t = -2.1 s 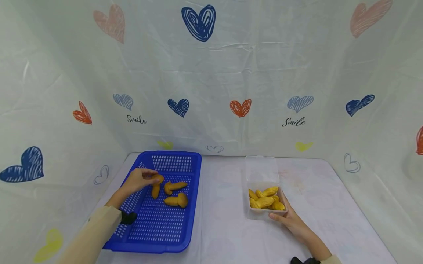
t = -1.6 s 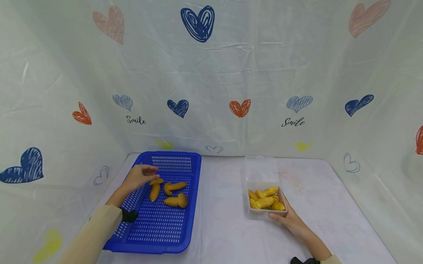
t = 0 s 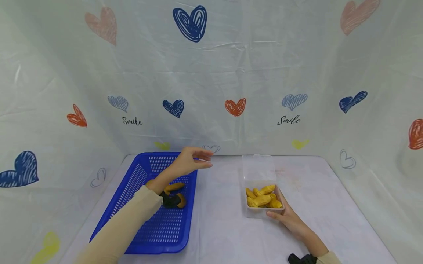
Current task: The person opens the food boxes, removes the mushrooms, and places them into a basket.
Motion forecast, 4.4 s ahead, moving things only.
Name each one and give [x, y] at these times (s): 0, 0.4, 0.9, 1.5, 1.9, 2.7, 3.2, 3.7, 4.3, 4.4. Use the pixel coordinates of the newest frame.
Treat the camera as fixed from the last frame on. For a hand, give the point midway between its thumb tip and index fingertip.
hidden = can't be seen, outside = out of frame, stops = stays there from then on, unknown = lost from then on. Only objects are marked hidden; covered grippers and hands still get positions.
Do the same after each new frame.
left hand: [211, 160] [226, 164] [248, 181] [262, 196] [264, 199] [264, 201] [266, 202] [267, 203] [267, 201] [268, 199]

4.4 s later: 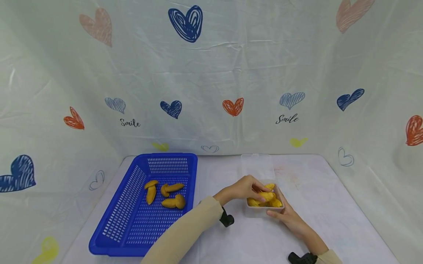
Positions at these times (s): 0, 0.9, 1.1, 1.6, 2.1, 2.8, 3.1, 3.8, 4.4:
yellow mushroom: [264, 197] [258, 188] [252, 183] [228, 171] [209, 168] [183, 168] [179, 170] [176, 172] [177, 173]
left hand: [267, 199] [262, 184] [257, 178] [234, 166] [214, 162] [187, 163] [182, 165] [179, 171] [180, 171]

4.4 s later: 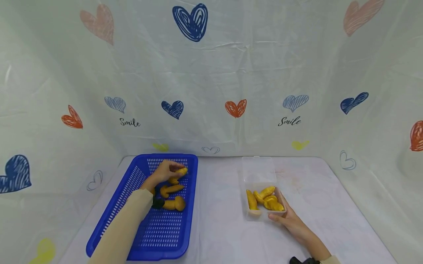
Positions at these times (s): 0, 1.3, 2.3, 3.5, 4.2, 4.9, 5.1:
left hand: [180, 172] [193, 158] [235, 164] [273, 201] [277, 208] stops

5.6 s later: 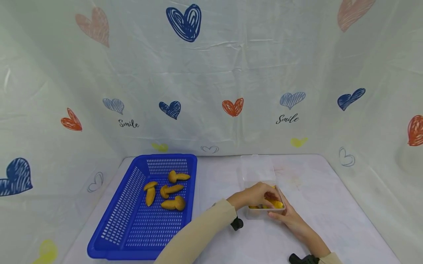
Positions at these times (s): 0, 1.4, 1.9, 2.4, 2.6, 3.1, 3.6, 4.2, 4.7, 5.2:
wide-capped yellow mushroom: [275, 202] [267, 187] [252, 185] [225, 184] [212, 184] [185, 194] [171, 207] [167, 217] [168, 217] [169, 214]
left hand: [277, 207] [268, 182] [253, 180] [225, 179] [213, 179] [184, 190] [172, 203] [169, 214] [171, 214] [173, 203]

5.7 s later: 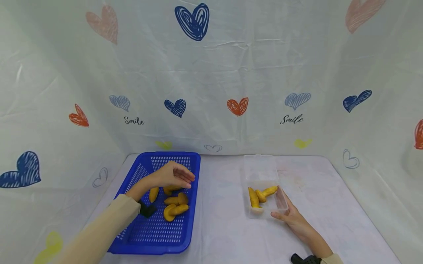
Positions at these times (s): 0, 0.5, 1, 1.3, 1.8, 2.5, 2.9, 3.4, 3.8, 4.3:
left hand: [189, 184] [218, 176] [243, 182] [250, 188] [255, 192] [257, 200] [260, 206] stops

